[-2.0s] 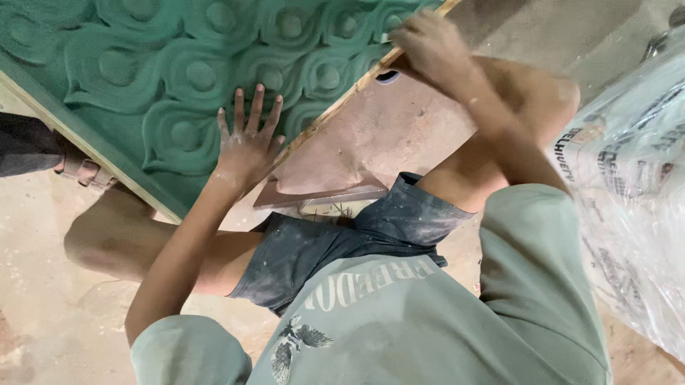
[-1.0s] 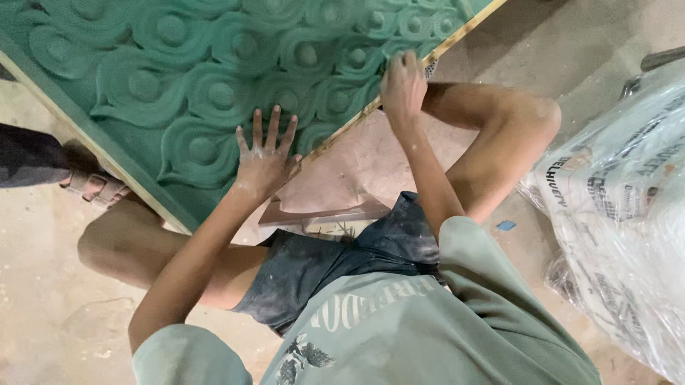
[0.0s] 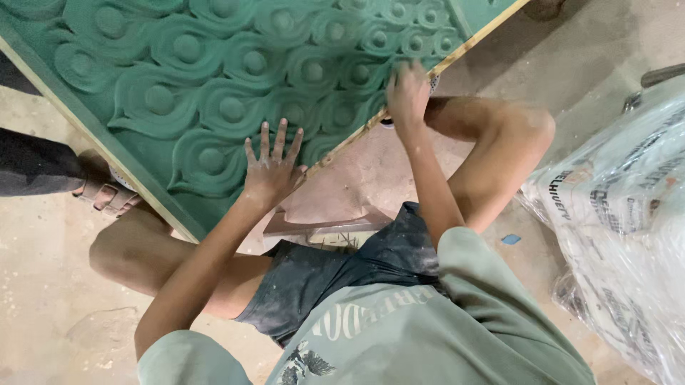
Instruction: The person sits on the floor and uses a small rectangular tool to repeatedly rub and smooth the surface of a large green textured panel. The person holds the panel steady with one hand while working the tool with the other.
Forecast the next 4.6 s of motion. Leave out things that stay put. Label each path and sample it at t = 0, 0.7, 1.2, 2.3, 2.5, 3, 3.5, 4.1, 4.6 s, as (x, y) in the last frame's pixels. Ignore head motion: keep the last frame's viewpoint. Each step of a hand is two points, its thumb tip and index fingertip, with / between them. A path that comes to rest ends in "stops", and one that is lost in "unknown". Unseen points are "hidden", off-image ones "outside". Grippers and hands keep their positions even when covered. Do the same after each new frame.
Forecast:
small piece of sandpaper: (395, 63) (398, 57) (389, 73) (399, 54) (390, 75) (394, 62) (390, 85) (408, 88) (407, 79)
right hand: (393, 69)/(396, 68) (393, 67)/(396, 65) (388, 63)/(394, 60) (392, 55)/(400, 54) (390, 63)/(397, 58) (392, 66)/(397, 63) (395, 88)/(391, 75) (418, 92)/(412, 74) (419, 87)/(414, 69)

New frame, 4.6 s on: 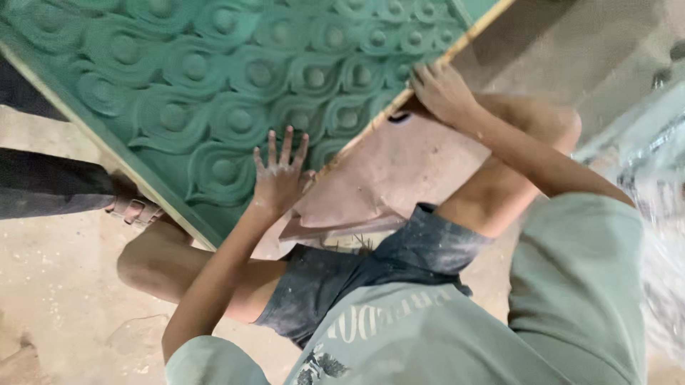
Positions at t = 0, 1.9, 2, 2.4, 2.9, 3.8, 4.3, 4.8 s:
small piece of sandpaper: (413, 75) (402, 60) (401, 61) (393, 67) hidden hidden hidden hidden
right hand: (425, 82)/(419, 64) (398, 62)/(399, 47) unknown

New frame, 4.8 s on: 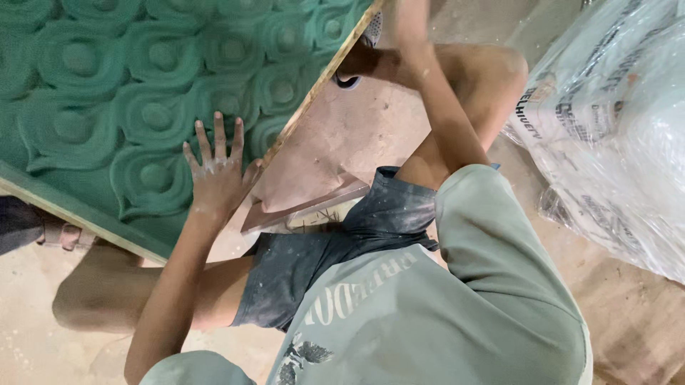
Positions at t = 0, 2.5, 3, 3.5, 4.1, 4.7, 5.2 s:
left hand: (261, 165)/(238, 121) (263, 163)/(238, 121) (262, 161)/(239, 118) (262, 160)/(238, 117) (265, 148)/(241, 105) (262, 149)/(237, 106) (256, 148)/(234, 106)

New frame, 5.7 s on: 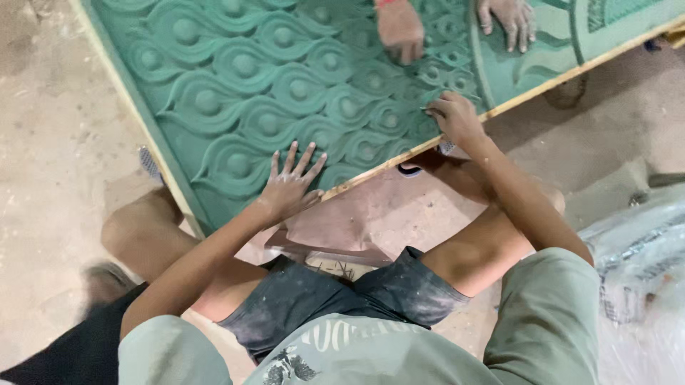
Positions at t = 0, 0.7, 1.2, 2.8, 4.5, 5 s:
small piece of sandpaper: (427, 109) (428, 119) (425, 118) (437, 103) (438, 111) (452, 117)
left hand: (321, 194)/(323, 156) (318, 203)/(321, 163) stops
right hand: (436, 113)/(434, 107) (430, 117)/(433, 114) (425, 121)/(423, 116) (435, 118)/(444, 96) (453, 131)/(452, 111) (442, 126)/(446, 102)

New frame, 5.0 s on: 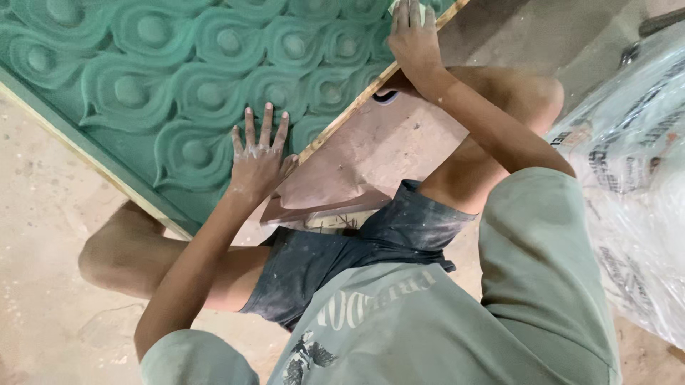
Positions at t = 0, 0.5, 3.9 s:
small piece of sandpaper: (408, 11) (413, 18) (358, 2)
right hand: (399, 26)/outside (394, 18)/outside (360, 3)/outside

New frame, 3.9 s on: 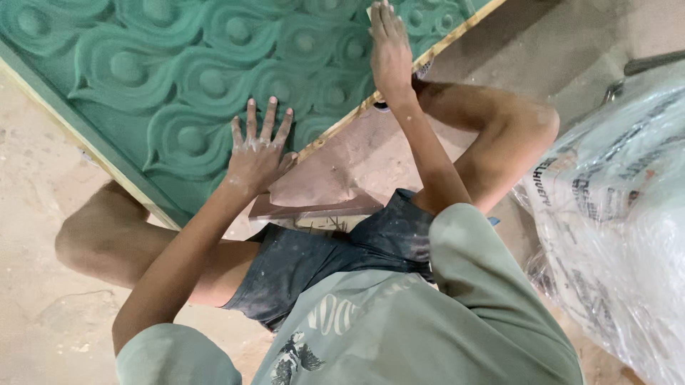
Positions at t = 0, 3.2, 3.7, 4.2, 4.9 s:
left hand: (296, 158)/(289, 111) (300, 156)/(291, 110) (301, 156)/(291, 110) (301, 153)/(290, 106) (268, 121)/(256, 78)

